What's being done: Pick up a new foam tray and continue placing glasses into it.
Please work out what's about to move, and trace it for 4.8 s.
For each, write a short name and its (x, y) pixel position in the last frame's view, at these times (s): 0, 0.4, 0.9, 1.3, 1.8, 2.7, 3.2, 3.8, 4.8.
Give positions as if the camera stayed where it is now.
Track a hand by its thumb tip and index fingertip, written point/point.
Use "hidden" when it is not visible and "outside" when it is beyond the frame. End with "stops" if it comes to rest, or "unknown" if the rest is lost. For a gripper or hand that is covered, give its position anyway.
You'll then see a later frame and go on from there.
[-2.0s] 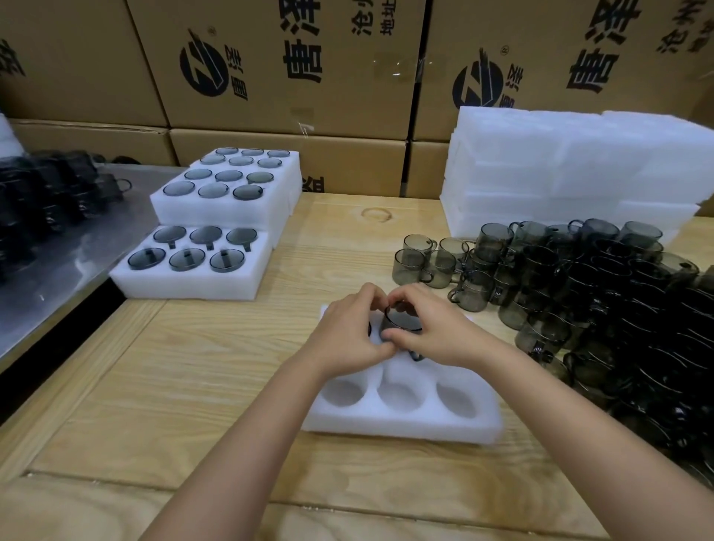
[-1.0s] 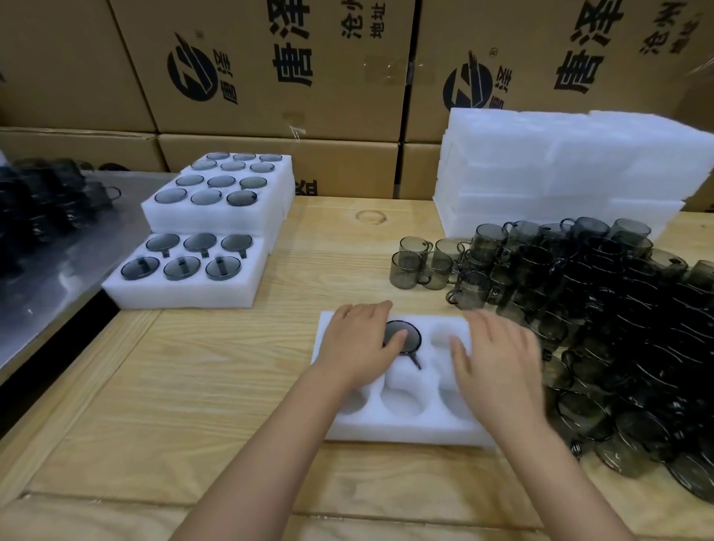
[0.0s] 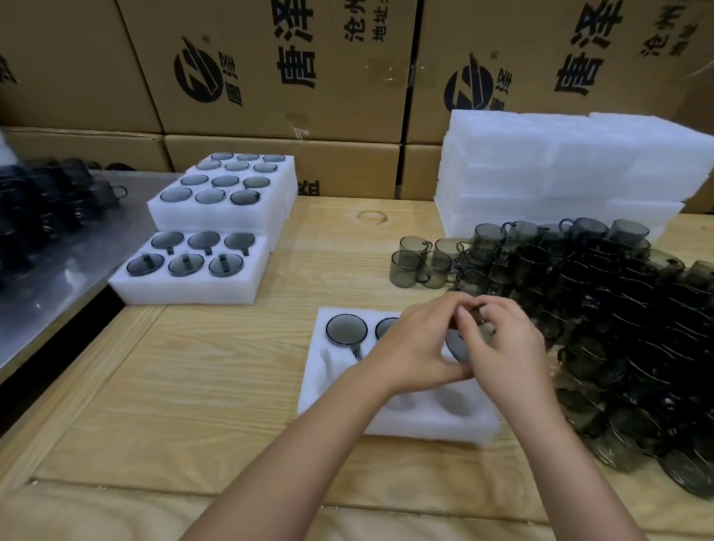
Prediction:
smoky glass cup: (469, 337) (460, 317) (452, 328) (449, 339) (446, 336) (442, 330) stops
smoky glass cup: hidden hidden hidden hidden hidden (433, 307) (360, 350) (338, 369) hidden
left hand: (477, 360)/(477, 303) (447, 334)/(454, 289) (436, 341)/(446, 297) (462, 312)/(452, 278) (471, 334)/(464, 290) (452, 342)/(448, 287) (350, 363)/(347, 298) (323, 382)/(320, 303) (369, 357)/(389, 327)
right hand: (459, 313)/(459, 327) (459, 308)/(459, 278) (471, 310)/(458, 300) (434, 311)/(428, 298) (429, 332)/(434, 302) (443, 289)/(448, 307) (346, 356)/(363, 306) (309, 369)/(332, 331) (320, 375)/(317, 313)

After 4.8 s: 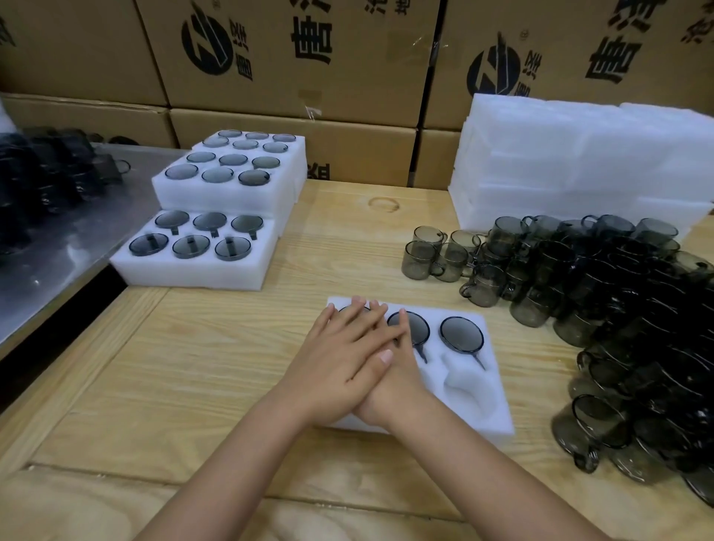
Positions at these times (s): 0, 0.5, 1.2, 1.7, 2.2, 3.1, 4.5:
smoky glass cup: (589, 427) (589, 427) (569, 400) (414, 327) (426, 360) hidden (408, 343)
left hand: (386, 353)/(405, 321) (427, 408)/(408, 350) (415, 401)/(397, 371) (440, 355)/(410, 293) (428, 381)/(410, 338) (436, 352)/(406, 298) (410, 347)/(402, 330)
right hand: (329, 368)/(329, 303) (470, 353)/(465, 339) (565, 411)/(570, 413) (431, 347)/(438, 314) (397, 367)/(410, 320) (405, 340)/(396, 300) (672, 399)/outside

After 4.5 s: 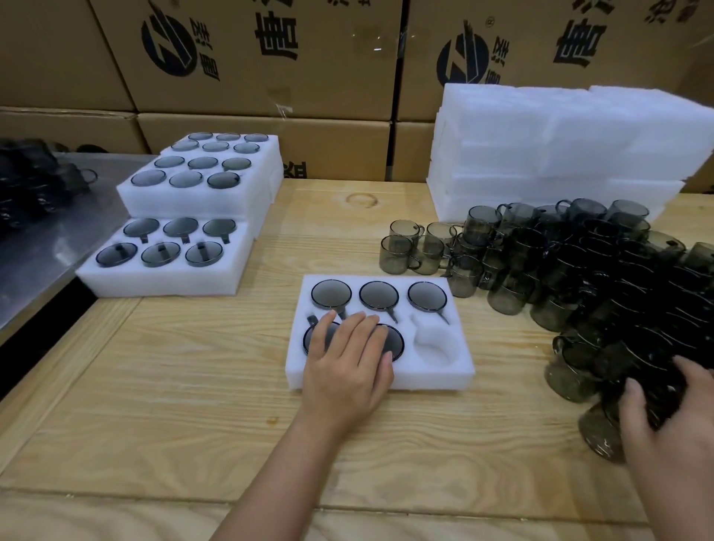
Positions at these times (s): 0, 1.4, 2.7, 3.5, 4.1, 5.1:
white foam tray: (379, 331) (379, 331) (379, 331) (381, 329) (232, 260) (153, 223)
smoky glass cup: (378, 296) (378, 296) (378, 296) (383, 292) (233, 222) (165, 200)
smoky glass cup: (427, 296) (427, 296) hidden (426, 296) (295, 232) (207, 201)
smoky glass cup: (320, 339) (320, 339) (320, 339) (328, 338) (160, 262) (89, 224)
smoky glass cup: (383, 342) (383, 342) (383, 342) (382, 342) (226, 271) (137, 227)
smoky glass cup: (660, 396) (439, 330) hidden (435, 343) (291, 278) (186, 228)
left hand: (383, 344)/(376, 327) (447, 348)/(418, 303) (467, 318)/(436, 275) (289, 316)/(305, 332) (144, 268)/(144, 262) (83, 218)/(60, 208)
right hand: (638, 380)/(690, 364) (410, 334)/(445, 285) (418, 307)/(434, 275) (459, 308)/(453, 293) (299, 296)/(296, 248) (205, 249)/(234, 226)

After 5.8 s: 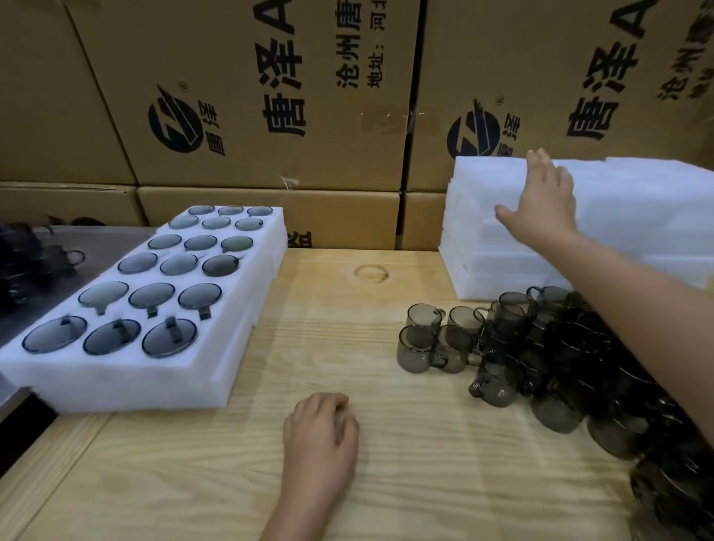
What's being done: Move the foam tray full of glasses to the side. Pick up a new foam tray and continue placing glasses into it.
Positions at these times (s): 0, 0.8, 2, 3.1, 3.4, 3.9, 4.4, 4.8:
white foam tray: (511, 184) (490, 165) (430, 501) (434, 502) (423, 514) (438, 501) stops
smoky glass cup: (498, 379) (498, 379) (498, 379) (484, 372) (356, 430) (360, 426) stops
left hand: (348, 414)/(348, 407) (348, 409)/(351, 402) (318, 502)/(322, 447) (322, 483)/(321, 442) (307, 461)/(319, 420) (344, 492)/(336, 430) (342, 482)/(334, 429) (361, 373)/(382, 384)
right hand: (499, 205)/(534, 155) (530, 188)/(519, 175) (549, 524)/(524, 503) (481, 366)/(470, 363) (364, 433)/(349, 435) (373, 427)/(356, 431) (372, 438)/(360, 443) (368, 375)/(362, 375)

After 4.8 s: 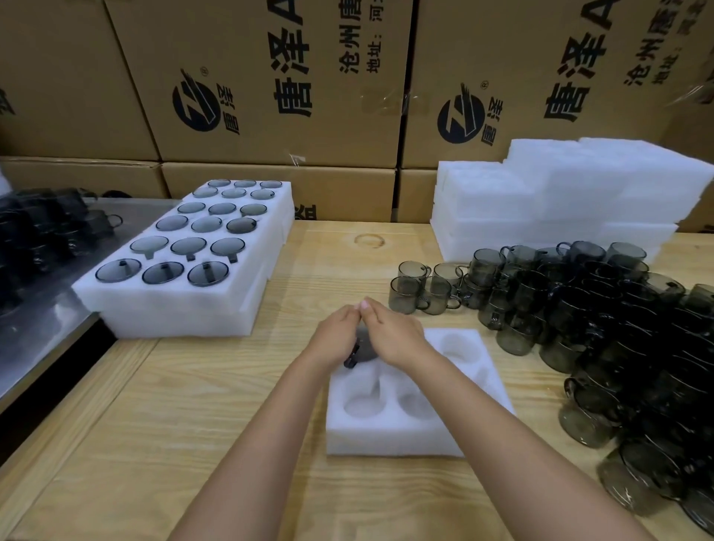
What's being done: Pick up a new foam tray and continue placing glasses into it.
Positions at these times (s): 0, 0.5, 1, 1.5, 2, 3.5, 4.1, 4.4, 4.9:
white foam tray: (413, 390) (413, 390) (426, 398) stops
smoky glass cup: (360, 344) (361, 353) (363, 362) (363, 363) hidden hidden hidden hidden hidden
smoky glass cup: hidden hidden hidden hidden hidden (416, 329) (420, 340) (418, 342) (418, 346)
left hand: (358, 303)/(375, 314) (362, 322)/(372, 342) (319, 319)/(332, 310) (345, 312)/(338, 295) (412, 344)/(383, 310) (420, 342)/(411, 309) (420, 325)/(433, 316) (421, 334)/(423, 315) (420, 341)/(424, 336)
right hand: (363, 303)/(359, 309) (367, 321)/(372, 304) (337, 319)/(347, 330) (349, 317)/(352, 319) (415, 284)/(406, 285) (414, 319)/(417, 292) (412, 299)/(419, 314) (413, 305)/(409, 313) (416, 312)/(411, 318)

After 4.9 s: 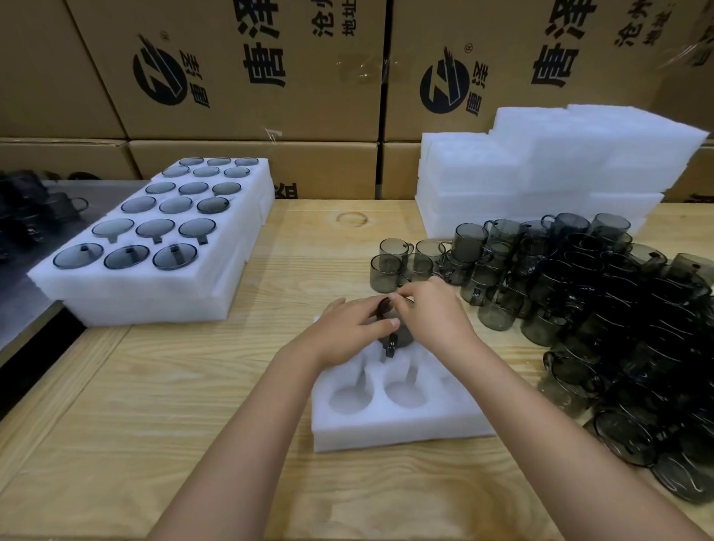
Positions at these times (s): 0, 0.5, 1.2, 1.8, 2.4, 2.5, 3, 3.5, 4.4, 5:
white foam tray: (404, 382) (404, 382) (404, 382) (404, 382) (404, 382) (404, 382) (404, 382) (404, 382) (404, 382) (382, 383)
smoky glass cup: (395, 325) (393, 325) (394, 327) (396, 329) (396, 329) (396, 329) (396, 329) (396, 329) (396, 329) (382, 337)
smoky glass cup: hidden hidden hidden hidden (524, 282) (512, 282) (429, 303) (447, 319) (440, 332) (435, 342)
left hand: (396, 319)/(402, 314) (387, 324)/(392, 290) (411, 301)/(418, 286) (408, 337)/(386, 302) (406, 335)/(387, 301) (405, 336)/(386, 299) (448, 310)/(430, 271) (412, 335)/(429, 287) (462, 313)/(460, 292) (295, 344)/(299, 325)
right hand: (393, 290)/(389, 297) (405, 302)/(395, 303) (370, 339)/(375, 294) (468, 259)/(470, 246) (522, 282)/(530, 280) (498, 275)/(503, 281) (416, 284)/(435, 284) (425, 308)/(442, 285) (414, 332)/(415, 290) (452, 355)/(458, 323)

